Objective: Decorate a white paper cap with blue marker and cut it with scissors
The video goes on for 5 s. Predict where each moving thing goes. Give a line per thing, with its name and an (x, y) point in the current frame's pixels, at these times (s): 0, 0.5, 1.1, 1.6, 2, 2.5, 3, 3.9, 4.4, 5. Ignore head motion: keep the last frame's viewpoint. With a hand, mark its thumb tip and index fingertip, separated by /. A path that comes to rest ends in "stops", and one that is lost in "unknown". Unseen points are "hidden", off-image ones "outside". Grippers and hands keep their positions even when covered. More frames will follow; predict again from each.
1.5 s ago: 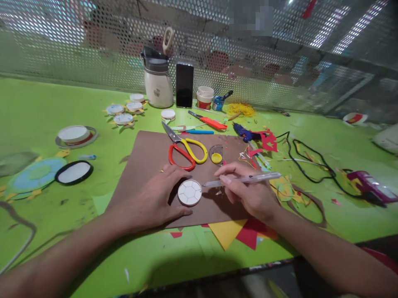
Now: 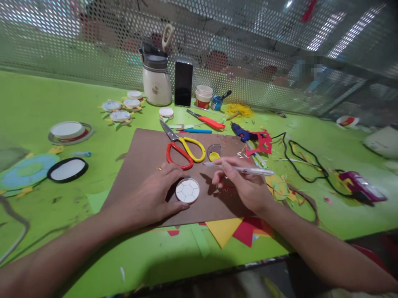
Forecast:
clear-barrelled marker pen: (240, 170) (240, 173) (232, 184) (232, 184) stops
right hand: (221, 166)/(212, 166) (221, 167)/(212, 162) (214, 182)/(207, 174) (212, 182)/(205, 174) (214, 182)/(207, 172) (214, 182)/(206, 174) (213, 183)/(205, 175) stops

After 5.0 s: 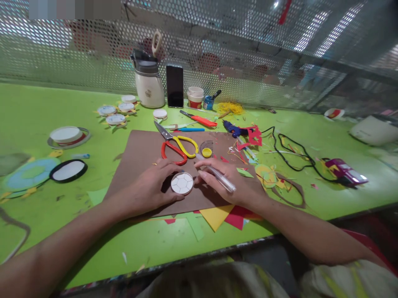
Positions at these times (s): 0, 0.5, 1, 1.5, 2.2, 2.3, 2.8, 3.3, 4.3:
right hand: (201, 175)/(195, 170) (202, 175)/(195, 170) (203, 175)/(195, 169) (201, 176)/(195, 171) (201, 177)/(194, 171) (201, 175)/(195, 170) (204, 172)/(197, 168) (202, 176)/(196, 173) (200, 178)/(194, 178)

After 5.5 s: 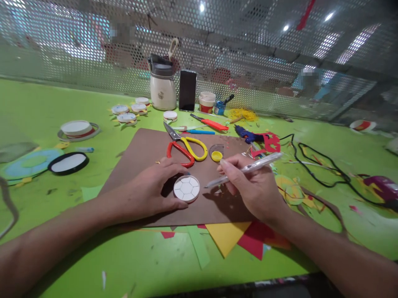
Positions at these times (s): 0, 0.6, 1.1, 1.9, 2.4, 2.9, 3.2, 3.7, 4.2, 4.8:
clear-barrelled marker pen: (244, 170) (242, 175) (239, 179) (239, 180) (238, 180) (238, 180) (238, 180) (253, 162) (249, 159) (250, 130)
left hand: (188, 203)/(190, 177) (189, 204)/(190, 177) (189, 204)/(190, 178) (188, 202)/(189, 178) (189, 203)/(189, 177) (187, 202)/(189, 178) (188, 203)/(188, 179) (187, 201)/(187, 177) (179, 204)/(185, 175) (185, 203)/(187, 175)
right hand: (220, 165)/(220, 178) (218, 170)/(219, 182) (214, 177)/(215, 185) (213, 177)/(214, 187) (211, 177)/(215, 191) (211, 175)/(216, 191) (210, 175)/(216, 192) (230, 153)/(222, 144) (229, 149)/(219, 146) (233, 126)/(226, 125)

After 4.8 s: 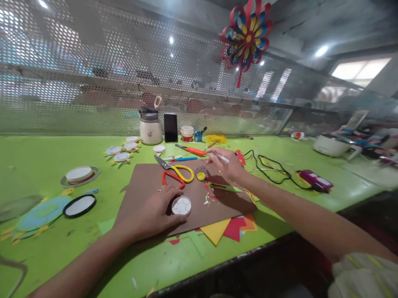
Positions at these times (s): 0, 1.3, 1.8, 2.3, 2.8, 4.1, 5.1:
clear-barrelled marker pen: (220, 156) hidden (203, 160) (203, 166) (226, 141) (204, 188) (204, 202)
clear plastic protractor: (201, 171) (201, 171) (201, 171) (200, 173) (215, 148) (179, 188) (184, 197)
left hand: (185, 217)/(184, 196) (184, 216)/(184, 195) (184, 215)/(184, 197) (185, 212)/(184, 191) (184, 215)/(184, 190) (180, 191)/(176, 175) (188, 219)/(185, 185)

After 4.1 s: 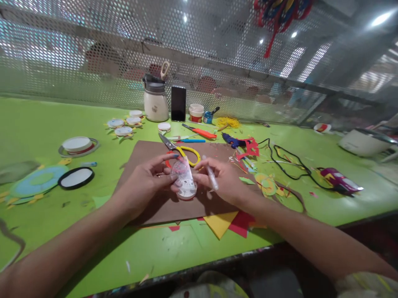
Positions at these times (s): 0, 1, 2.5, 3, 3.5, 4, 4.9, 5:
clear-barrelled marker pen: (211, 175) (209, 191) (204, 185) (204, 186) (203, 186) (200, 187) (206, 184) (206, 183)
clear plastic protractor: (182, 172) (185, 186) (185, 194) (184, 192) (179, 193) (180, 193) (185, 195) (185, 196)
left hand: (182, 175)/(179, 156) (189, 205)/(188, 169) (187, 207)/(195, 169) (187, 206)/(190, 169) (179, 203)/(187, 165) (181, 204)/(189, 165) (189, 208)/(191, 170) (189, 208)/(192, 171)
right hand: (192, 178)/(195, 173) (184, 200)/(197, 194) (191, 196)/(188, 178) (190, 196)/(187, 179) (192, 203)/(184, 179) (188, 204)/(183, 180) (197, 199)/(187, 180) (196, 199)/(187, 180)

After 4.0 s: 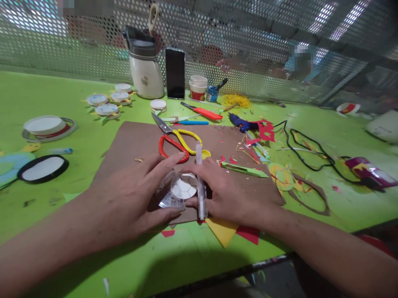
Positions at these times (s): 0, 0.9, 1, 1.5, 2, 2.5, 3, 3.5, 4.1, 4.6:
clear-barrelled marker pen: (200, 182) (208, 179) (208, 178) (226, 166) (239, 160) (229, 165) (225, 169) (220, 168) stops
clear plastic protractor: (172, 194) (179, 196) (179, 197) (181, 196) (180, 196) (179, 197) hidden hidden (180, 197) (181, 197)
left hand: (175, 204)/(186, 155) (185, 210)/(188, 161) (185, 209)/(189, 161) (187, 208)/(192, 163) (186, 208)/(186, 163) (186, 208)/(183, 167) unknown
right hand: (184, 203)/(178, 173) (195, 198)/(182, 174) (194, 198)/(182, 175) (205, 165)/(195, 152) (210, 156)/(212, 168) (205, 165)/(205, 173) (198, 171)/(199, 176) (194, 172)/(194, 178) stops

